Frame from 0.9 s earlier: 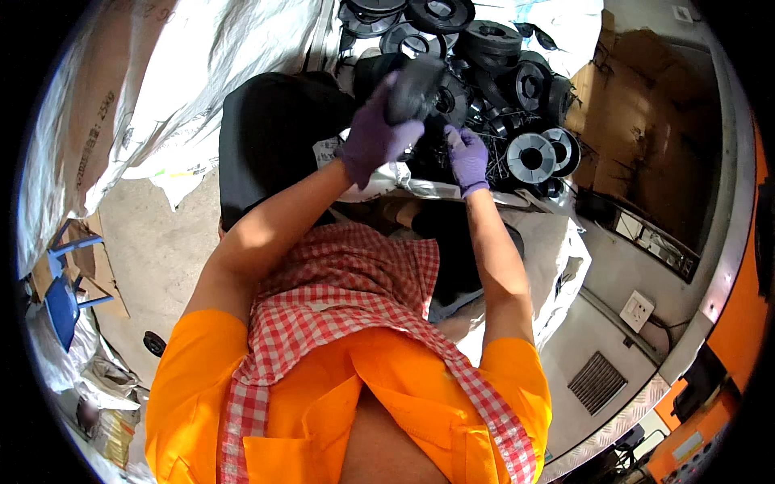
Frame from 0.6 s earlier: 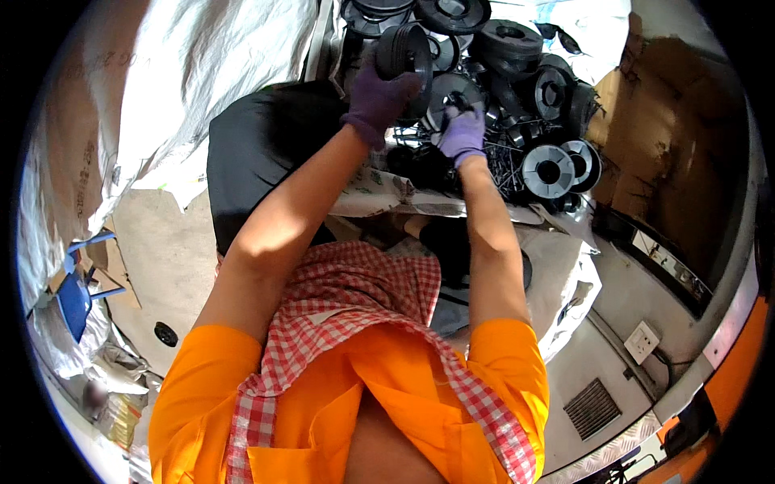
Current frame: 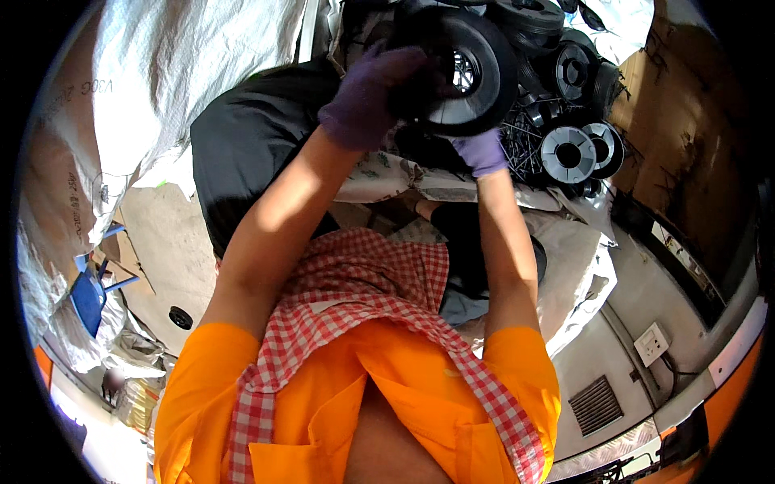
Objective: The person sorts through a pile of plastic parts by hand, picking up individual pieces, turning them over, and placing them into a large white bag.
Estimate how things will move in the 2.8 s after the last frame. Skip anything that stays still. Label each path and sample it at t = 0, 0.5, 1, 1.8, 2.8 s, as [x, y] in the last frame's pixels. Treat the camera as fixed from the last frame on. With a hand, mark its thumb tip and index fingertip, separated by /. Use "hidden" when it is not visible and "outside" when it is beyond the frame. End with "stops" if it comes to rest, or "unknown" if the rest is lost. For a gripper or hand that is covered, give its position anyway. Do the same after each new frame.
stack of black plastic discs: [453, 70] [325, 34] [354, 36] [392, 214] [401, 198]
left hand: [414, 75]/[430, 68] [274, 55]/[314, 35] [357, 65]/[357, 43] [392, 215]/[418, 179] [406, 234]/[417, 164]
right hand: [433, 113]/[444, 81] [411, 130]/[425, 99] [400, 139]/[402, 131] [389, 239]/[403, 212] [418, 209]/[428, 168]

